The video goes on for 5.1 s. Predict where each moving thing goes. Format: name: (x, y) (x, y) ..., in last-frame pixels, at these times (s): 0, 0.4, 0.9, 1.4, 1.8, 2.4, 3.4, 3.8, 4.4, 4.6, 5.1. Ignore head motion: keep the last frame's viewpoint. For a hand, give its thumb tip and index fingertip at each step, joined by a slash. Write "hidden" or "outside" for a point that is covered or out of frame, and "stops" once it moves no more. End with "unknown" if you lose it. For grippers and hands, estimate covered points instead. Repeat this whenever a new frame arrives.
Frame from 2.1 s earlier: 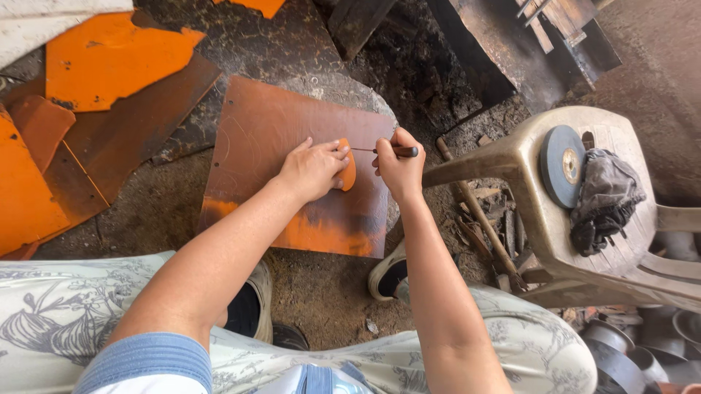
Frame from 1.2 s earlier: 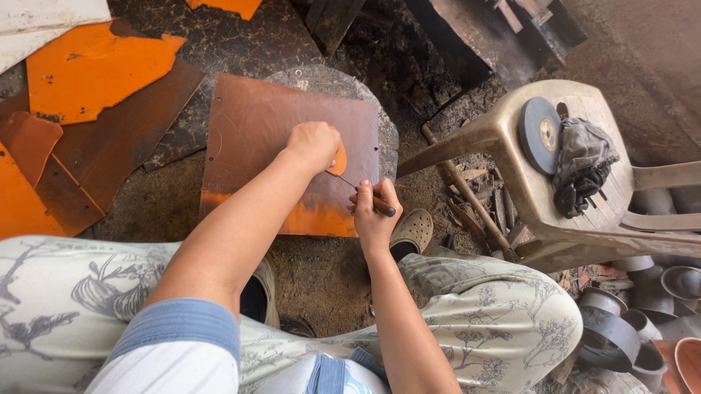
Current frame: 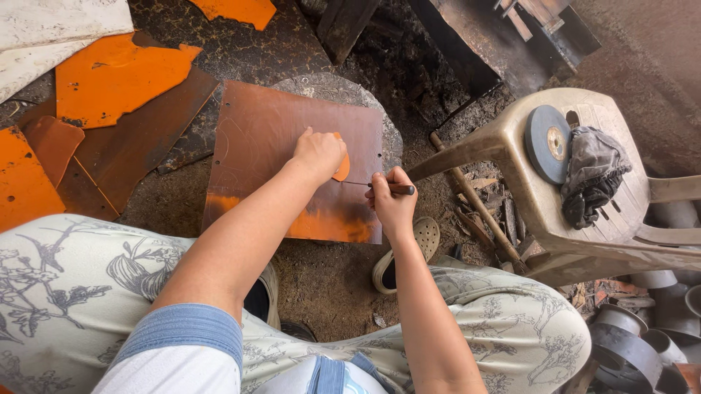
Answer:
small curved orange template: (343, 162) (343, 158) (344, 153) (344, 153) (342, 150) (342, 153) (336, 146) (343, 139) (352, 152) (356, 150) (369, 131)
metal scriber with a dark wooden handle: (381, 186) (382, 189) (367, 119) (355, 131) (350, 125) (343, 91) (362, 101) (380, 122) (403, 168) (466, 150) (492, 134)
left hand: (331, 162)/(332, 157) (337, 168)/(340, 165) (366, 178)/(362, 160) (363, 180)/(361, 168) (363, 178)/(360, 167) (356, 181)/(356, 163) (352, 174)/(350, 158) (349, 157)/(347, 148) (350, 163)/(347, 152) (362, 151)/(344, 131) (380, 128)/(375, 122)
right hand: (376, 174)/(382, 189) (376, 173)/(380, 187) (353, 109)/(369, 119) (341, 127)/(356, 132) (337, 122)/(355, 126) (327, 81)/(349, 87) (351, 91)/(371, 98) (373, 114)/(386, 127) (400, 154)/(409, 170) (468, 139)/(464, 153) (501, 120)/(493, 134)

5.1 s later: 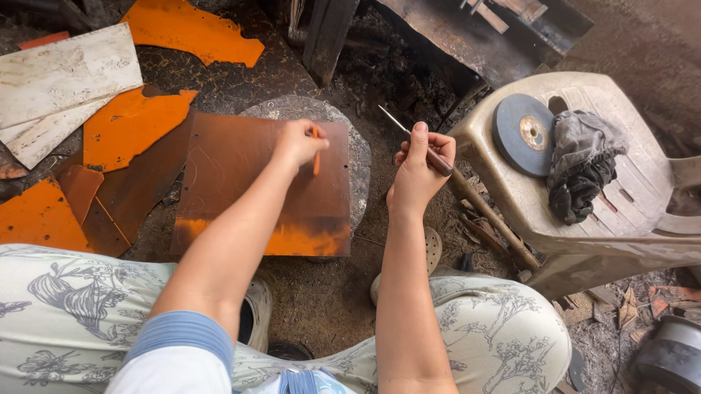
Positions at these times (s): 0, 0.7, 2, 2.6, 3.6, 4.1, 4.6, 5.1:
small curved orange template: (317, 150) (324, 164) (317, 166) (315, 158) (317, 163) (323, 165) stops
metal scriber with a dark wooden handle: (418, 142) (409, 151) (372, 144) (324, 124) (350, 151) (340, 208) (372, 198) (387, 175)
left hand: (327, 146)/(323, 140) (318, 177)/(314, 157) (307, 170)/(307, 148) (314, 187)/(310, 162) (316, 190)/(311, 166) (319, 182)/(319, 167) (314, 176)/(319, 167) (315, 156)/(318, 135)
right hand: (423, 127)/(422, 142) (410, 135)/(411, 149) (361, 133)/(369, 141) (315, 112)/(328, 127) (346, 139)/(359, 154) (340, 193)/(345, 213) (367, 183)/(371, 189) (385, 163)/(388, 168)

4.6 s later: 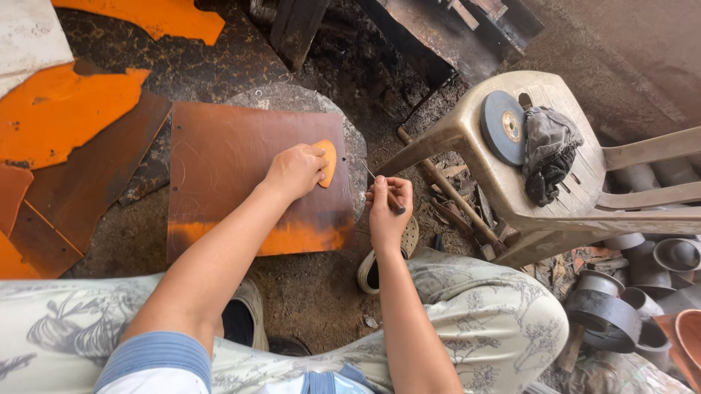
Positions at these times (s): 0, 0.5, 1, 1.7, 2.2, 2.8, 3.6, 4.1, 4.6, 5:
metal scriber with a dark wooden handle: (386, 193) (396, 170) (362, 134) (370, 160) (357, 197) (335, 133) (381, 126) (389, 195) (344, 168) (341, 162)
left hand: (322, 172)/(326, 163) (324, 152)/(326, 131) (322, 174)/(326, 147) (321, 176)/(325, 146) (324, 177)/(324, 149) (329, 171)/(315, 156) (317, 184)/(316, 174) (325, 181)/(333, 144) (330, 181)/(333, 109) (328, 179)/(337, 121)
right hand: (381, 179)/(383, 184) (396, 160)/(397, 164) (358, 118)/(361, 136) (365, 145)/(372, 164) (357, 184)/(359, 200) (325, 117)/(336, 136) (369, 107)/(376, 125) (380, 166)/(383, 180) (336, 152)/(346, 168) (332, 145)/(345, 160)

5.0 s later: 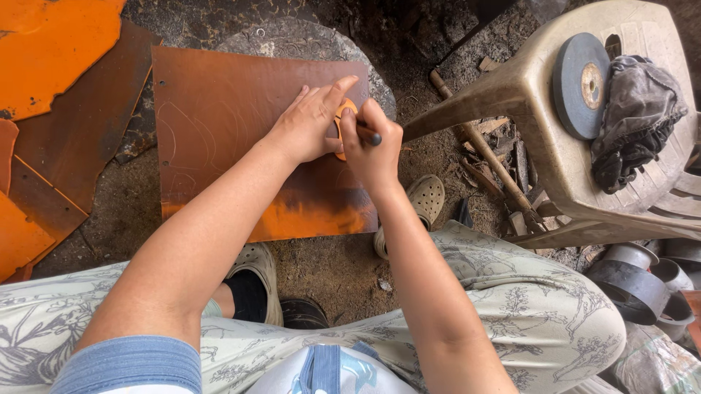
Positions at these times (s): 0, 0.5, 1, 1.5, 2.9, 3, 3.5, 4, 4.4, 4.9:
brown wood-grain sheet with an orange band: (264, 146) (264, 146) (264, 146) (264, 146) (297, 134) (302, 117) (273, 103) (311, 103) (283, 116) (278, 96)
small curved orange template: (344, 124) (347, 129) (351, 127) (351, 127) (365, 106) (380, 97) (384, 141) (398, 158) (416, 122) (379, 130)
metal scriber with a dark wooden handle: (358, 130) (365, 136) (365, 141) (360, 168) (378, 135) (397, 129) (410, 178) (437, 190) (450, 158) (421, 151)
left hand: (343, 146)/(355, 75) (341, 151)/(351, 116) (350, 120)/(348, 119) (348, 131)/(348, 122) (221, 170)/(208, 145) (223, 159)/(210, 132) (165, 35)/outside outside (363, 202)/(358, 168) (249, 193)/(286, 179)
right hand: (348, 109)/(363, 128) (359, 120)/(373, 132) (361, 124)/(374, 140) (352, 147)/(364, 166) (369, 128)/(378, 118) (382, 123)/(395, 117) (392, 161)/(403, 161) (413, 171)/(426, 175) (430, 143)/(442, 152) (399, 143)/(414, 144)

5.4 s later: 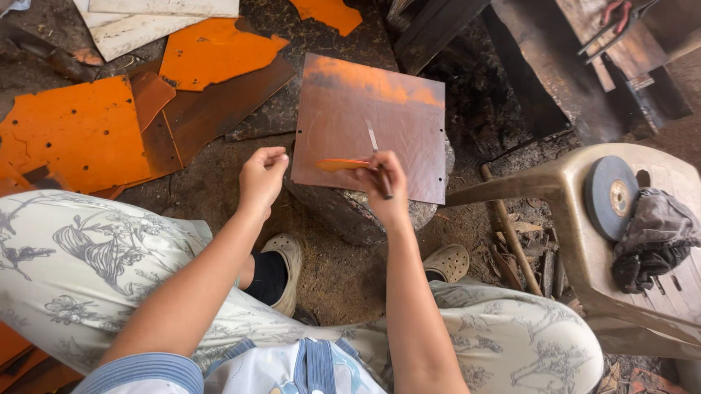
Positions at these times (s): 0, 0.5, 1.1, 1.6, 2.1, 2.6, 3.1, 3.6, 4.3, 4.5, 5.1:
small curved orange template: (343, 164) (313, 171) stops
metal scriber with a dark wooden handle: (380, 166) (357, 166) (353, 169) (370, 167) (360, 168) (361, 168) (358, 168) stops
left hand: (286, 159)/(282, 152) (293, 173)/(287, 160) (300, 179)/(296, 164) (298, 178)/(286, 157) (301, 179)/(294, 167) (295, 174)/(287, 163) (299, 176)/(297, 165) (297, 173)/(296, 163) stops
right hand: (362, 172)/(370, 166) (342, 174)/(348, 170) (339, 171)/(347, 169) (350, 167)/(361, 166) (342, 172)/(352, 168) (343, 171)/(352, 168) (341, 171)/(351, 168) (339, 174)/(350, 170) stops

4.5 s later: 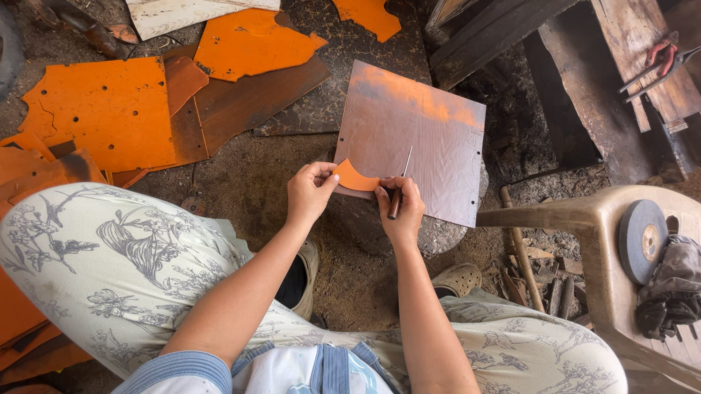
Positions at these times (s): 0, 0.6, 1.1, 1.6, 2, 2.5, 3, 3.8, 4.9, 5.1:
small curved orange template: (355, 180) (353, 178) (339, 174) (349, 173) stops
metal scriber with a dark wooden handle: (401, 185) (398, 185) (401, 186) (400, 186) (373, 188) (379, 185) (381, 184) stops
left hand: (336, 176)/(336, 168) (334, 174)/(334, 166) (329, 166)/(323, 158) (363, 205)/(363, 193) (322, 159)/(322, 141) (339, 173)/(336, 153) (340, 172)/(333, 157) (340, 172)/(338, 157) (346, 168)/(332, 165) (346, 167)/(334, 169)
right hand: (379, 187)/(391, 185) (378, 187)/(390, 185) (383, 182)/(394, 183) (379, 185)/(390, 184) (349, 202)/(365, 190) (362, 198)/(373, 188) (364, 197)/(376, 187) stops

